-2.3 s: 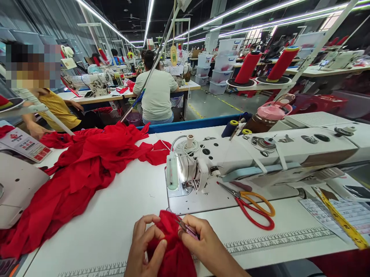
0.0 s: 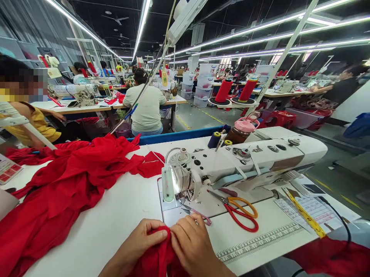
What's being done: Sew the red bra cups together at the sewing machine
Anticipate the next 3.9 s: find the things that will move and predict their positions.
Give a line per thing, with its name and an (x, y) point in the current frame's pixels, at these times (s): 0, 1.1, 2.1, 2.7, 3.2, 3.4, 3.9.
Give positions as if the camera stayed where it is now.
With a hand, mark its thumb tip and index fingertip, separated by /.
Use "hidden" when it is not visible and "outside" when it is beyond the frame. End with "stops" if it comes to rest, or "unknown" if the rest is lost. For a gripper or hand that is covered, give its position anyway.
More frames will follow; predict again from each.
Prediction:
left hand: (170, 230)/(167, 240) (169, 232)/(168, 245) (165, 234)/(164, 238) (167, 236)/(166, 238) (167, 240)/(166, 238) (165, 241)/(165, 239) (165, 242)/(166, 240)
right hand: (178, 229)/(174, 237) (187, 221)/(187, 229) (176, 232)/(170, 236) (179, 237)/(175, 243) (176, 234)/(174, 241) stops

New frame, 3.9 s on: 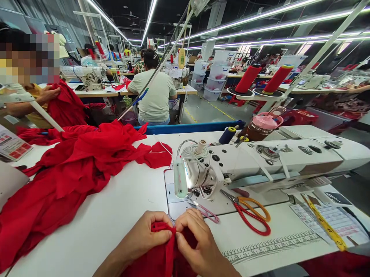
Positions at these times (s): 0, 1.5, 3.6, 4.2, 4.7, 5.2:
red fabric bra: (165, 254) (169, 254) (168, 223) (157, 216) stops
right hand: (183, 228)/(181, 236) (180, 237)/(172, 232) (186, 215)/(185, 216) (186, 216)/(184, 217) (186, 215)/(184, 215) (186, 213)/(183, 209)

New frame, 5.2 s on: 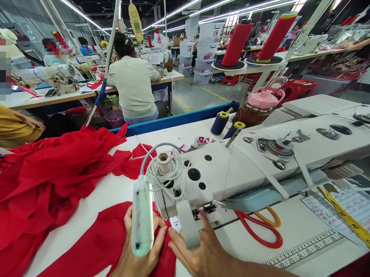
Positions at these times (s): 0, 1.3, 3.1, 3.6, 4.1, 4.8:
red fabric bra: (136, 246) (138, 247) (131, 234) (133, 235) (130, 239) (127, 243)
right hand: (172, 238)/(170, 231) (173, 240)/(170, 227) (185, 219)/(183, 227) (184, 222)/(179, 224) (203, 215)/(186, 209) (189, 210)/(187, 216)

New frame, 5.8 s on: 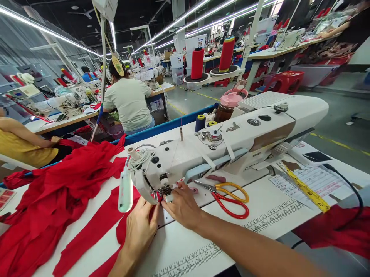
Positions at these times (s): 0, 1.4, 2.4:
left hand: (153, 203)/(158, 201) (155, 216)/(160, 205) (149, 208)/(158, 201)
right hand: (165, 199)/(168, 204) (178, 213)/(171, 217) (175, 209)/(169, 209)

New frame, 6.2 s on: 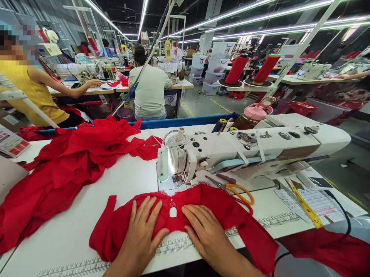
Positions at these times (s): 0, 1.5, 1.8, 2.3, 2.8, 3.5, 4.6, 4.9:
red fabric bra: (173, 214) (174, 210) (173, 209) (173, 207) (173, 206) (167, 208) (172, 210) (173, 209)
left hand: (162, 227)/(162, 204) (163, 208)/(166, 196) (168, 216)/(170, 213) (167, 217)/(166, 194) (166, 219)/(165, 194) (167, 219)/(165, 193) (172, 213)/(167, 212) (174, 211)/(170, 204)
right hand: (191, 225)/(181, 209) (183, 216)/(176, 216) (176, 217)/(172, 204) (180, 220)/(175, 196) (179, 220)/(175, 197) (170, 208)/(167, 216) (176, 215)/(180, 219) (176, 215)/(181, 219)

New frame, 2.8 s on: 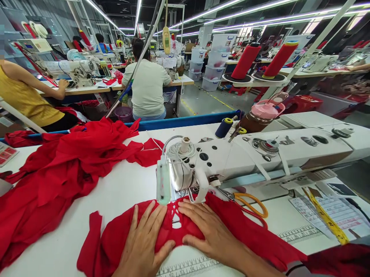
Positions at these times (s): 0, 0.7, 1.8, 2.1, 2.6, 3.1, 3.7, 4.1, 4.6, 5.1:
red fabric bra: (176, 222) (169, 226) (175, 229) (176, 228) (176, 227) (175, 228) (173, 228) (169, 230) (173, 233) (175, 231)
left hand: (168, 237)/(167, 208) (169, 236)/(167, 207) (175, 234)/(169, 232) (177, 234)/(172, 222) (173, 227)/(169, 221) (173, 225)/(166, 221) (166, 246)/(169, 219) (167, 247)/(168, 217) (168, 242)/(173, 242) (167, 243)/(168, 247)
right hand: (184, 240)/(177, 210) (172, 227)/(170, 236) (180, 236)/(184, 239) (180, 235)/(186, 239) (181, 235)/(184, 237) (181, 234)/(183, 237) (179, 234)/(181, 235) (174, 231)/(174, 241) (175, 237)/(175, 242) (207, 194)/(200, 193)

